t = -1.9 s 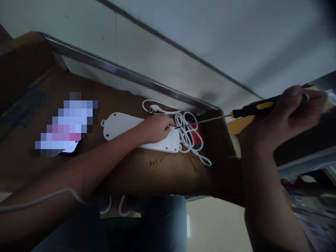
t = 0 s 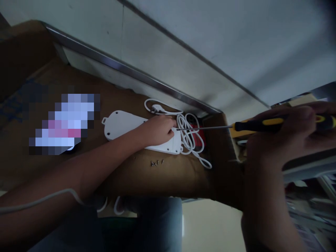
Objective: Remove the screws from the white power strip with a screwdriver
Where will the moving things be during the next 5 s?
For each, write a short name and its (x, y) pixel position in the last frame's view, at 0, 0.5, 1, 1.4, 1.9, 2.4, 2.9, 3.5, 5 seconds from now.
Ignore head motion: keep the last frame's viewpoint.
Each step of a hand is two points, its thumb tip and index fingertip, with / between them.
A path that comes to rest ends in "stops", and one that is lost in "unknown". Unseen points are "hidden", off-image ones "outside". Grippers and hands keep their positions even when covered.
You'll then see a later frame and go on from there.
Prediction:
black and yellow screwdriver: (234, 123) (238, 117) (235, 101) (233, 102) (235, 112) (231, 104) (230, 105) (229, 110) (229, 107)
left hand: (170, 130)/(174, 132) (172, 133)/(175, 130) (174, 137)/(176, 129) stops

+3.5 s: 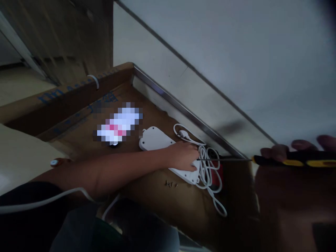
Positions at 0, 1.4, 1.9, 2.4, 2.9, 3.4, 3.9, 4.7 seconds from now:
black and yellow screwdriver: (260, 160) (261, 159) (262, 163) (258, 157) (255, 150) (260, 155) (256, 154) (260, 154)
right hand: outside/(316, 145) outside/(313, 141) outside/(325, 157) unknown

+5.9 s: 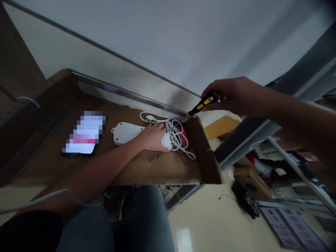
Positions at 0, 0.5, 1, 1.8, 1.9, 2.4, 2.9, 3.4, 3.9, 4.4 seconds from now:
black and yellow screwdriver: (193, 112) (196, 114) (194, 112) (195, 113) (194, 113) (197, 118) (193, 113) stops
right hand: (202, 108)/(204, 103) (207, 113)/(199, 101) (198, 103)/(201, 97) (202, 110)/(203, 102) (200, 106)/(203, 101) (202, 115)/(203, 104) (208, 107)/(201, 100) (200, 103)/(209, 105) (195, 113)/(197, 100) (199, 111)/(200, 106)

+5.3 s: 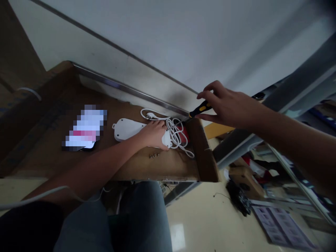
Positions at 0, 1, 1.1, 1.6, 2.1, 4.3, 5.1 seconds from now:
black and yellow screwdriver: (194, 113) (196, 114) (195, 113) (194, 111) (199, 112) hidden (195, 131)
right hand: (197, 113)/(196, 99) (193, 111)/(203, 108) (199, 114)/(200, 102) (199, 111)/(201, 102) (203, 101)/(214, 105) unknown

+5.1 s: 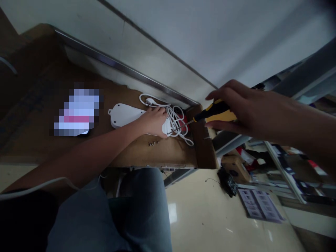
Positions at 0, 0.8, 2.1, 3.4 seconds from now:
black and yellow screwdriver: (200, 117) (204, 118) (201, 111) (218, 115)
right hand: (208, 121)/(207, 100) (205, 114)/(217, 111) (201, 108)/(213, 92) (225, 105)/(239, 112)

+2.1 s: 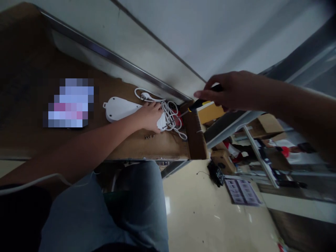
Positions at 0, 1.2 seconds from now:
black and yellow screwdriver: (195, 106) (210, 109)
right hand: (194, 102)/(205, 88) (216, 99)/(227, 106)

